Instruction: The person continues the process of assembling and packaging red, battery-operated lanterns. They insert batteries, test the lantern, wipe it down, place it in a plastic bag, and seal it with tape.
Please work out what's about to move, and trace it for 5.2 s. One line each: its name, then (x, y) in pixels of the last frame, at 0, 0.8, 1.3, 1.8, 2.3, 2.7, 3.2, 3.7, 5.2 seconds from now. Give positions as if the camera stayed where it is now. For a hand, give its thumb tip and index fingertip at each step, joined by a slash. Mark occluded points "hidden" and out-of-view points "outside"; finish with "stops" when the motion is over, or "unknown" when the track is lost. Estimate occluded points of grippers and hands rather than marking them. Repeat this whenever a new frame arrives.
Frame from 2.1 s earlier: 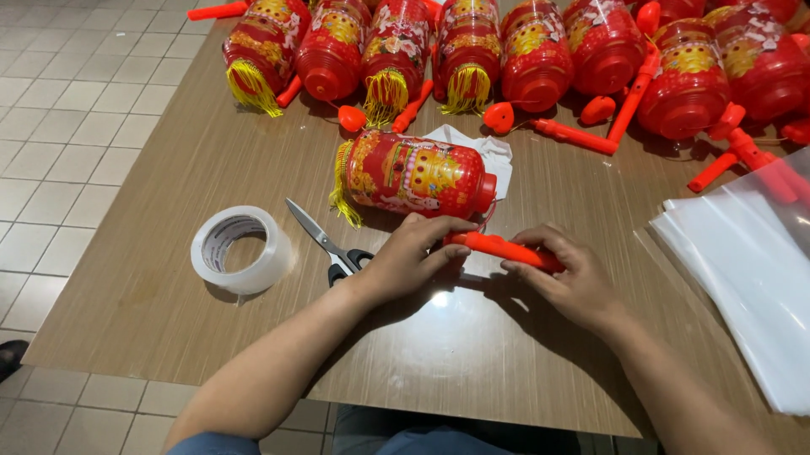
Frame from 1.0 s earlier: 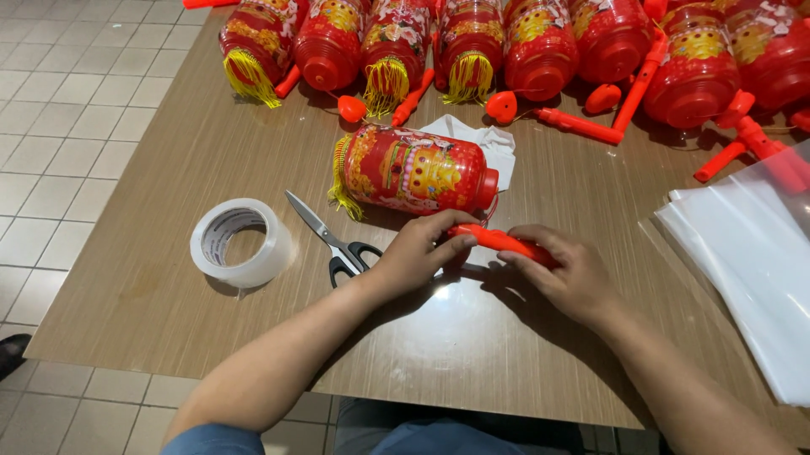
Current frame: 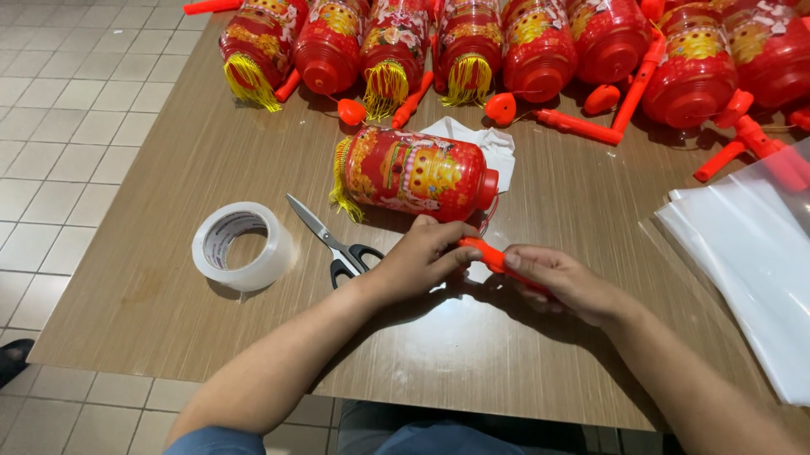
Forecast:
red lantern with yellow tassel: (415, 173) (415, 173) (415, 173) (415, 173) (415, 173) (417, 173) (406, 155) (404, 144) (390, 138)
orange-red lantern handle tube: (504, 264) (511, 247) (502, 248) (501, 249) (513, 251) (522, 249) (525, 242) (527, 241) (525, 232)
left hand: (480, 254)/(481, 241) (477, 259)/(476, 227) (473, 246)/(473, 220) (471, 252)/(471, 226) (472, 266)/(469, 221) (413, 221)/(408, 140) (410, 202)/(404, 138) (419, 184)/(400, 140) (411, 178)/(378, 127)
right hand: (507, 256)/(490, 274) (499, 258)/(517, 261) (505, 254)/(490, 235) (500, 258)/(494, 249) (500, 264)/(510, 259) (506, 259)/(524, 258) (511, 253)/(527, 251) (514, 255)/(532, 251) (523, 240)/(529, 247)

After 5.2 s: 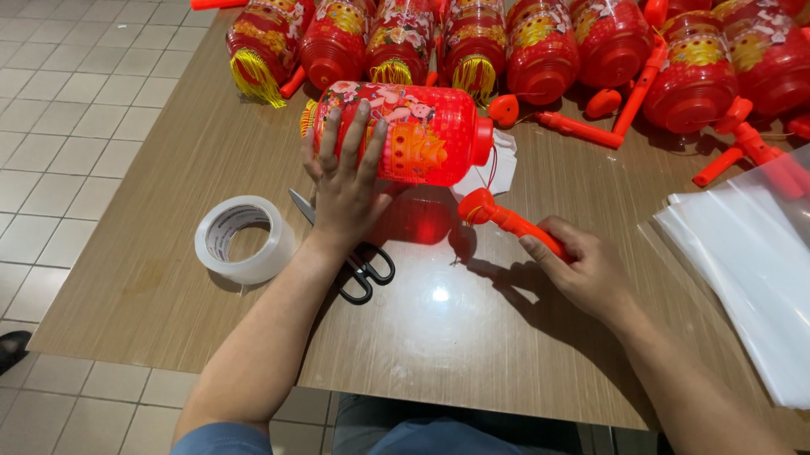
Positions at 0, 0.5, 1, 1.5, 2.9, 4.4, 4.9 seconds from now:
red lantern with yellow tassel: (399, 133) (398, 132) (399, 133) (400, 134) (431, 203) (431, 287) (426, 289)
orange-red lantern handle tube: (528, 231) (529, 232) (528, 235) (532, 240) (547, 214) (501, 276) (499, 280)
left hand: (416, 175)/(385, 124) (417, 177)/(385, 123) (417, 179)/(387, 125) (418, 178)/(388, 124) (404, 139)/(439, 180) (483, 291)/(481, 258) (484, 282)/(457, 268)
right hand: (526, 239)/(531, 247) (526, 240)/(533, 250) (522, 242)/(531, 253) (523, 244)/(540, 260) (527, 239)/(546, 223) (502, 292)/(485, 269) (502, 297)/(488, 269)

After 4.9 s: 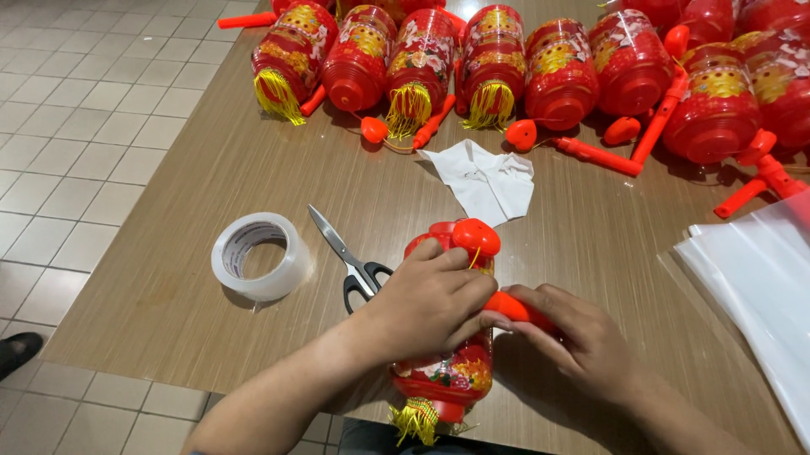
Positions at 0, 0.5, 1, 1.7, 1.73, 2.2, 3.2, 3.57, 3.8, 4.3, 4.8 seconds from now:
red lantern with yellow tassel: (445, 318) (442, 325) (444, 330) (452, 328) (452, 329) (453, 327) (476, 331) (478, 332) (479, 331) (461, 336) (461, 330)
orange-red lantern handle tube: (519, 311) (521, 317) (521, 318) (526, 314) (526, 314) (525, 306) (527, 290) (533, 288) (539, 285) (567, 265) (559, 259)
left hand: (505, 313)/(476, 297) (505, 326)/(503, 300) (508, 321)/(480, 301) (514, 316)/(482, 294) (515, 316)/(483, 294) (514, 308)/(474, 293) (519, 278)/(483, 282) (525, 262)/(482, 278) (525, 254)/(480, 275) (530, 280)/(499, 268) (531, 290)/(532, 255)
right hand: (522, 328)/(507, 298) (524, 327)/(493, 308) (523, 332)/(497, 316) (523, 328)/(512, 316) (522, 330)/(514, 315) (520, 321)/(505, 307) (518, 308)/(514, 278) (514, 305)/(514, 268) (525, 294)/(522, 270) (552, 285)/(559, 257) (544, 282)/(546, 254)

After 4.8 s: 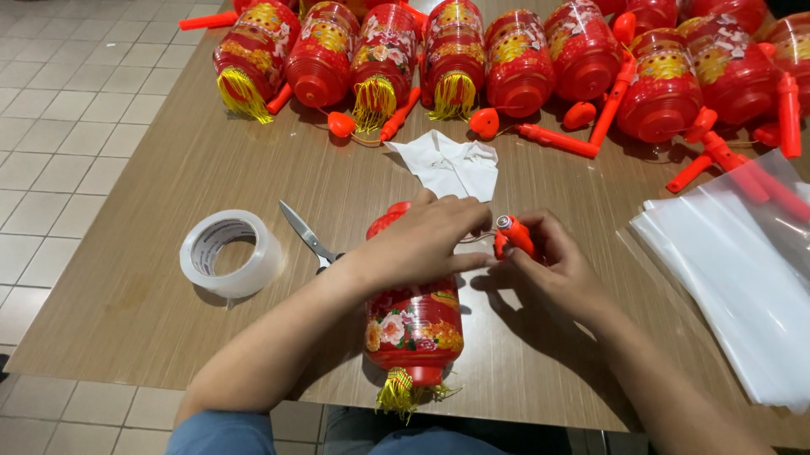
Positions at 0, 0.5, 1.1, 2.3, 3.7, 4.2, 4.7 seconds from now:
orange-red lantern handle tube: (518, 236) (511, 245) (512, 232) (510, 226) (537, 206) (532, 215) (527, 217)
small purple battery: (504, 224) (483, 234) (340, 189) stops
small purple battery: hidden hidden hidden hidden (292, 167) (313, 180) (329, 190)
left hand: (490, 265)/(490, 233) (481, 241)/(474, 224) (338, 173)/(343, 175) (423, 151)/(459, 164) (298, 169)/(304, 153) (312, 186)/(331, 154) (326, 203)/(331, 149)
right hand: (504, 259)/(506, 232) (502, 263)/(498, 234) (502, 255)/(500, 233) (502, 244)/(503, 213) (533, 218)/(532, 199) (529, 228)/(526, 206) (525, 233)/(522, 206)

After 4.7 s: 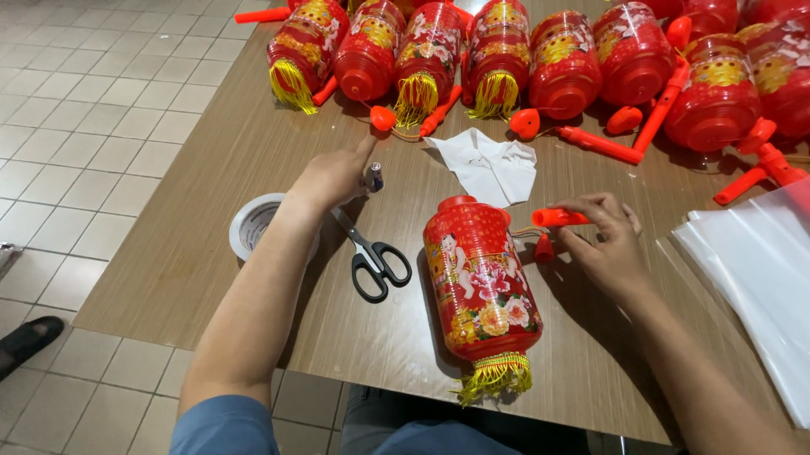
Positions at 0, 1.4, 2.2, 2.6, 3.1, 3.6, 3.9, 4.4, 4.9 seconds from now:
orange-red lantern handle tube: (562, 217) (592, 229) (565, 208) (573, 223) (573, 223) (573, 221) (559, 210) (559, 211) (561, 217)
left hand: (364, 192)/(371, 141) (534, 215)/(535, 194) (530, 207)/(531, 193) (529, 212)/(535, 194) (523, 208)/(532, 191) (521, 200)/(530, 186) (520, 202)/(527, 185) (523, 208)/(526, 185) (524, 212)/(533, 187)
right hand: (558, 234)/(557, 207) (566, 248)/(600, 211) (570, 225)/(567, 197) (563, 245)/(578, 209) (567, 243)/(571, 213) (565, 246)/(571, 210) (586, 217)/(575, 225) (578, 218)/(569, 232) (563, 233)/(571, 221)

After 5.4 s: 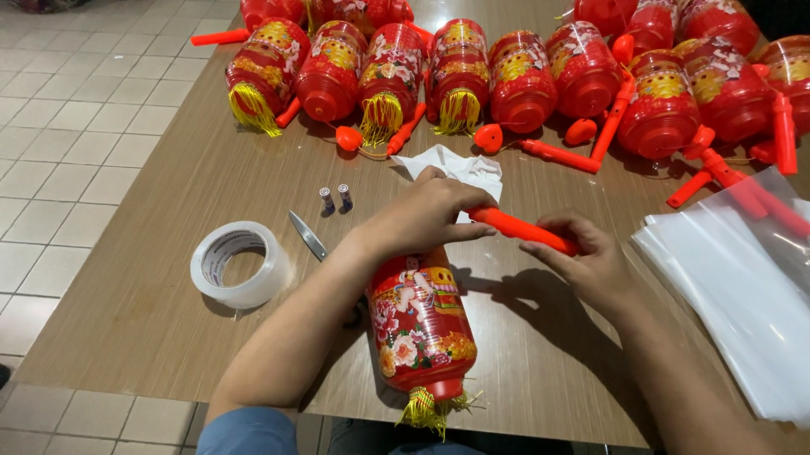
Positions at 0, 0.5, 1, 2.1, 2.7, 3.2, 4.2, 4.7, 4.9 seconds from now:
red lantern with yellow tassel: (420, 313) (420, 313) (420, 313) (420, 313) (420, 313) (420, 313) (425, 310) (454, 304) (441, 303)
orange-red lantern handle tube: (530, 233) (508, 244) (504, 239) (514, 267) (508, 256) (510, 259) (489, 309) (502, 291) (502, 291)
left hand: (494, 234)/(496, 210) (464, 242)/(466, 217) (471, 236)/(471, 212) (496, 244)/(498, 236) (502, 233)/(486, 229) (506, 239)/(494, 233) (415, 310)/(381, 245) (452, 280)/(417, 223) (408, 215)/(391, 190)
right hand: (529, 249)/(534, 231) (515, 257)/(511, 238) (509, 260)/(512, 235) (522, 260)/(501, 282) (503, 267)/(497, 262) (489, 261)/(489, 264) (477, 295)/(505, 300) (507, 262)/(506, 249) (490, 198)/(497, 181)

